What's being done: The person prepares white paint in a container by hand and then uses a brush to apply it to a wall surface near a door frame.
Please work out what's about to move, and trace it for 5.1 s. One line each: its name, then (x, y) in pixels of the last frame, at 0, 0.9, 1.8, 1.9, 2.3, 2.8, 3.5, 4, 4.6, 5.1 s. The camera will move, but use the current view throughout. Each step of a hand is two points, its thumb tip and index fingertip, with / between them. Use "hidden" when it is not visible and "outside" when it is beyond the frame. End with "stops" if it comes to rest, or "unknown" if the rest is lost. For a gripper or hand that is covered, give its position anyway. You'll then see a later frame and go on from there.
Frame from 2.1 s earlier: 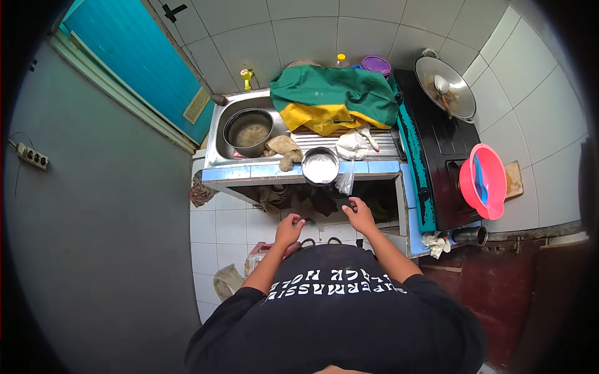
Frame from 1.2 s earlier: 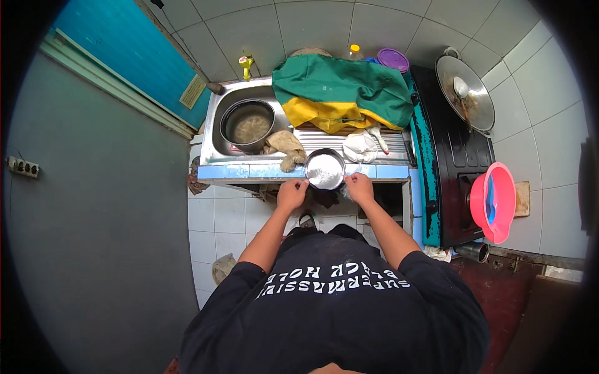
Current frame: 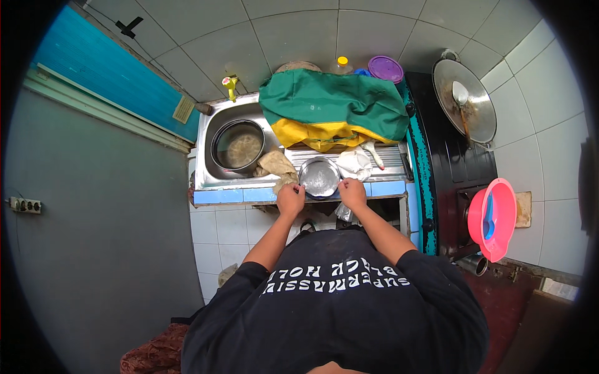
plastic bag of white powder: (355, 164) (358, 164) (387, 177) (385, 184) (377, 181) (345, 177) (331, 215) (335, 218) stops
left hand: (303, 186)/(298, 191) (301, 192)/(296, 195) (382, 175)/(387, 158) (385, 178)/(391, 161) (370, 175)/(366, 172) (339, 167)/(338, 169) (325, 195)/(327, 196) (327, 198)/(328, 201) (327, 199)/(328, 203) (327, 201)/(328, 205)
right hand: (339, 183)/(342, 185) (363, 157)/(362, 160) (399, 166)/(398, 166) (399, 167)/(399, 168) (392, 160)/(393, 164) (343, 190)/(338, 166) (331, 219)/(324, 211) (332, 223)/(326, 219) stops

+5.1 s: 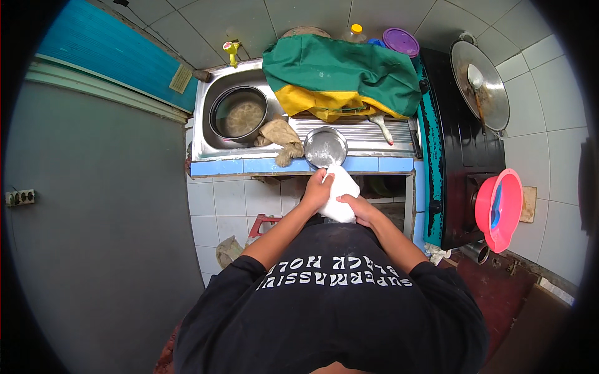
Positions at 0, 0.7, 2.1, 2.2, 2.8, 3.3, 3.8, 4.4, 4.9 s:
plastic bag of white powder: (340, 194) (337, 194) (335, 189) (333, 184) (336, 181) (338, 186) stops
left hand: (332, 174)/(333, 179) (329, 174)/(329, 180) (324, 170)/(323, 177) (322, 164)/(319, 171) (325, 162)/(323, 169) (328, 167)/(325, 175) stops
right hand: (338, 198)/(332, 193) (336, 198)/(332, 190) (333, 194)/(329, 185) (331, 188)/(327, 180) (335, 186)/(330, 178) (336, 191)/(333, 182) stops

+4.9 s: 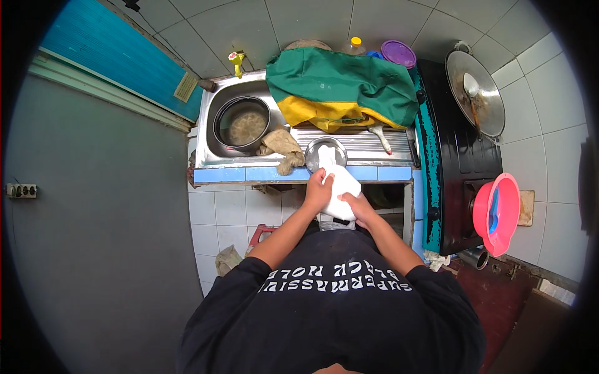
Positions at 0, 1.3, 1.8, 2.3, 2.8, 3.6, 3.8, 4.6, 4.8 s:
left hand: (332, 175)/(327, 183) (319, 172)/(316, 178) (329, 177)/(323, 179) (323, 168)/(325, 172) (325, 170)/(328, 173) (327, 169)/(330, 168) (327, 169)/(330, 168) (322, 164)/(325, 167) (322, 164)/(326, 166)
right hand: (340, 196)/(336, 188) (328, 193)/(325, 185) (329, 203)/(328, 193) unknown

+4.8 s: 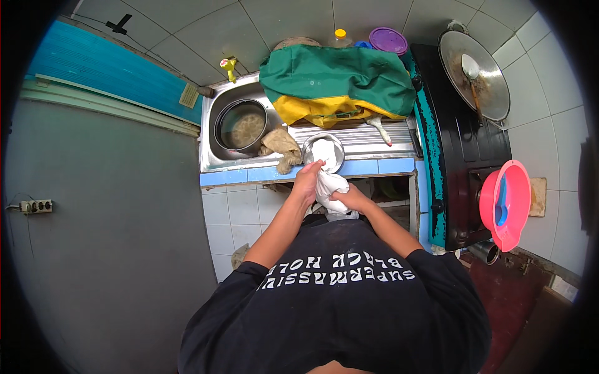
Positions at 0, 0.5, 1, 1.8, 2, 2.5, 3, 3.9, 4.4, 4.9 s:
plastic bag of white powder: (332, 192) (332, 192) (332, 192) (333, 192) (332, 192) (334, 194) (335, 194) (359, 192) (374, 141) (369, 145)
left hand: (320, 160)/(324, 162) (319, 161)/(325, 162) (320, 159)/(325, 162) (323, 163)/(324, 163) (322, 163)/(323, 163) (323, 164)/(325, 166) (325, 165)/(326, 166) (355, 164)/(358, 167) (371, 121)/(373, 124) (366, 125)/(367, 127)
right hand: (331, 198)/(329, 188) (332, 198)/(330, 189) (332, 198)/(330, 189) (331, 198)/(329, 189) (330, 199)/(329, 189) (333, 200)/(332, 192) (335, 201)/(334, 193) (357, 197)/(357, 189) (371, 149)/(374, 141) (367, 151)/(374, 138)

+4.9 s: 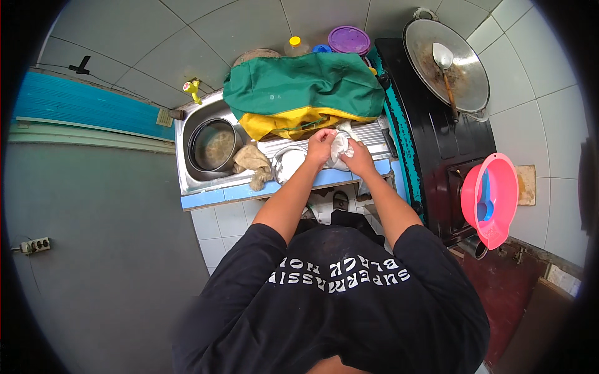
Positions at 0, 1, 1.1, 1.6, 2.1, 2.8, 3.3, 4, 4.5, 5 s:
left hand: (335, 131)/(337, 133) (332, 136)/(331, 139) (332, 135)/(331, 138) (328, 137)/(327, 137) (322, 142)/(321, 140) (330, 124)/(332, 126) (332, 137)/(330, 136) (318, 140)/(314, 136) (268, 170)/(268, 168) (274, 186)/(272, 183)
right hand: (340, 156)/(346, 141) (347, 158)/(352, 146) (348, 158)/(353, 146) (348, 158)/(353, 146) (349, 158)/(354, 146) (359, 143)/(360, 143) (362, 155)/(364, 152) (358, 160)/(363, 153) (343, 166)/(346, 163) (337, 136)/(334, 133)

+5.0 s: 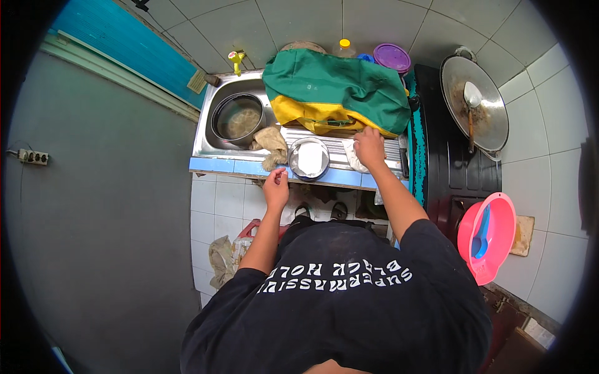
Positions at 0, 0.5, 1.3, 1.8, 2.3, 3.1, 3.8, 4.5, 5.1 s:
small metal bowl with blue outside: (309, 159) (309, 159) (309, 159) (307, 159) (287, 137) (241, 113) (238, 113) (233, 115) (238, 111)
left hand: (286, 171)/(284, 169) (292, 159)/(292, 156) (287, 163)/(282, 164) (296, 167)/(293, 168) (273, 149)/(272, 149) (234, 165)/(234, 166) (228, 166)/(229, 166) stops
right hand: (357, 143)/(356, 139) (373, 159)/(376, 158) (333, 166)/(341, 165) (331, 172)/(338, 173) (313, 155)/(327, 148) (262, 116)/(275, 104) (258, 116)/(266, 108) (253, 118)/(262, 111) (267, 118)/(273, 115)

